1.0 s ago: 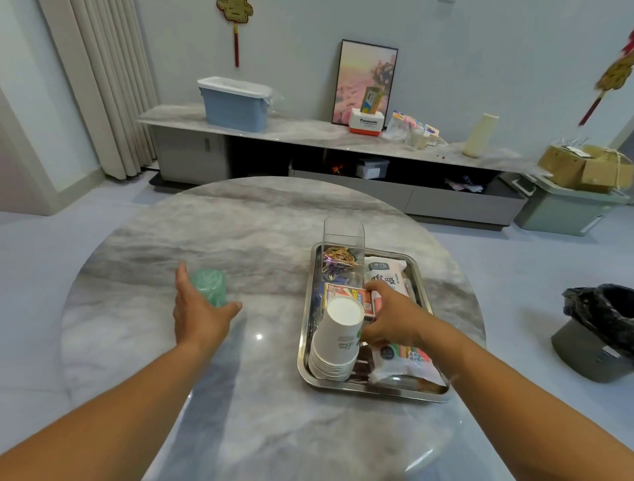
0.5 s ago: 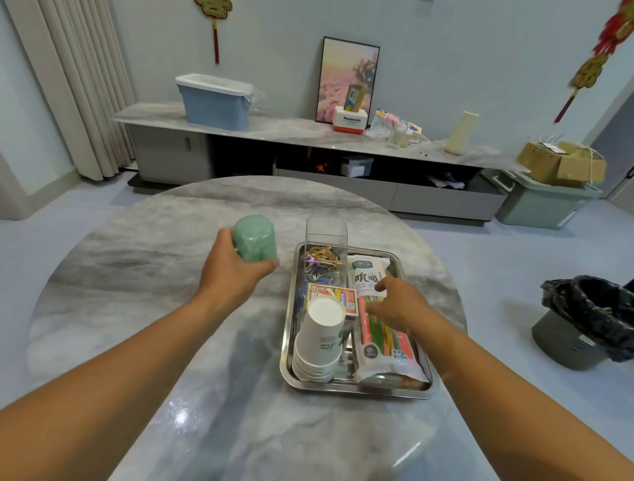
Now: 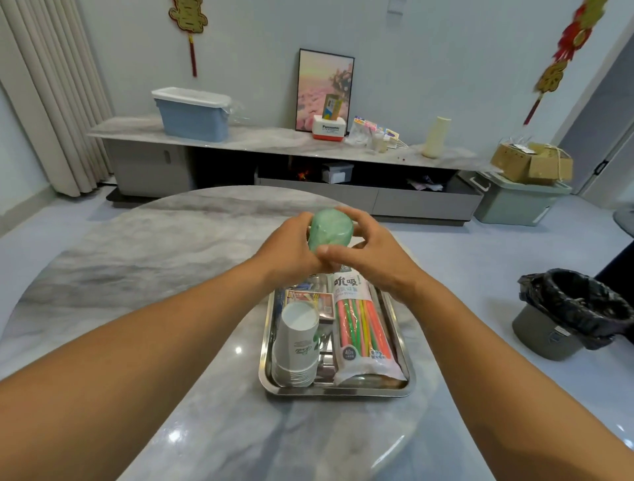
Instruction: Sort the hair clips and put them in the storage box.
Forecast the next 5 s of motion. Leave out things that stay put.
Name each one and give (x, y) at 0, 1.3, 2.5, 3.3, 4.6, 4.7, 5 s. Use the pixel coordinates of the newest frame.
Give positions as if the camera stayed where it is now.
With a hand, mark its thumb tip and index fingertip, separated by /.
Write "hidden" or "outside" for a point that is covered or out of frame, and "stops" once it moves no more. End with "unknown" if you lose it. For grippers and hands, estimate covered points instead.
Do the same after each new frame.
stack of green plastic cups: (330, 231) (351, 307) (317, 368) (317, 368) (290, 327) (280, 315) (267, 289)
stack of white paper cups: (296, 344) (319, 341) (281, 288) (291, 342) (258, 318) (249, 307) (237, 280)
metal tray: (333, 327) (333, 327) (333, 327) (333, 327) (300, 302) (290, 291) (275, 268)
pack of colorful straws: (361, 325) (361, 325) (361, 325) (361, 325) (323, 298) (312, 288) (296, 265)
small red printed box: (310, 303) (310, 303) (310, 303) (310, 303) (264, 274) (255, 262) (246, 240)
left hand: (341, 268)/(332, 225) (332, 391)/(313, 321) (282, 264)/(304, 283) (273, 356)/(276, 371) (227, 330)/(229, 339) (218, 319)/(221, 327) (209, 291)/(214, 299)
right hand: (322, 246)/(332, 213) (348, 314)/(350, 297) (292, 327)/(288, 232) (284, 367)/(275, 287) (356, 313)/(350, 314) (345, 301)/(339, 302) (314, 260)/(315, 265)

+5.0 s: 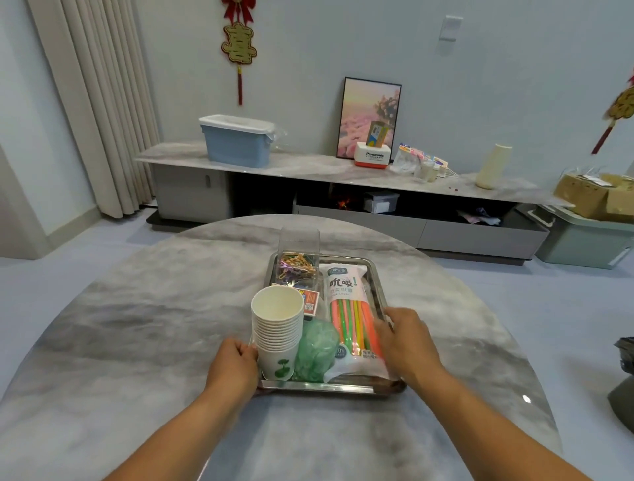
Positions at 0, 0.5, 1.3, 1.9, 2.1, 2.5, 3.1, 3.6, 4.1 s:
stack of green plastic cups: (316, 350) (318, 327) (312, 302) (295, 256) stops
stack of white paper cups: (277, 332) (282, 311) (278, 288) (266, 241) stops
metal tray: (326, 322) (325, 303) (319, 285) (304, 251) (302, 250) (301, 250) (302, 248) stops
pack of colorful straws: (352, 320) (355, 309) (341, 283) (323, 249) stops
small red printed box: (305, 300) (308, 283) (303, 264) (290, 231) stops
left hand: (245, 347)/(250, 357) (254, 324)/(258, 331) (260, 301)/(270, 295) (253, 255)/(261, 254) (252, 255)/(260, 254) (245, 255)/(255, 244) (249, 256)/(246, 247) (250, 253)/(252, 236) (284, 257)/(252, 228)
right hand: (374, 314)/(372, 319) (304, 287)/(306, 268) (378, 308)/(368, 314) (353, 262)/(346, 271) (350, 260)/(343, 267) (357, 264)/(347, 265) (357, 264)/(346, 264) (356, 260)/(351, 255) (357, 258)/(350, 259)

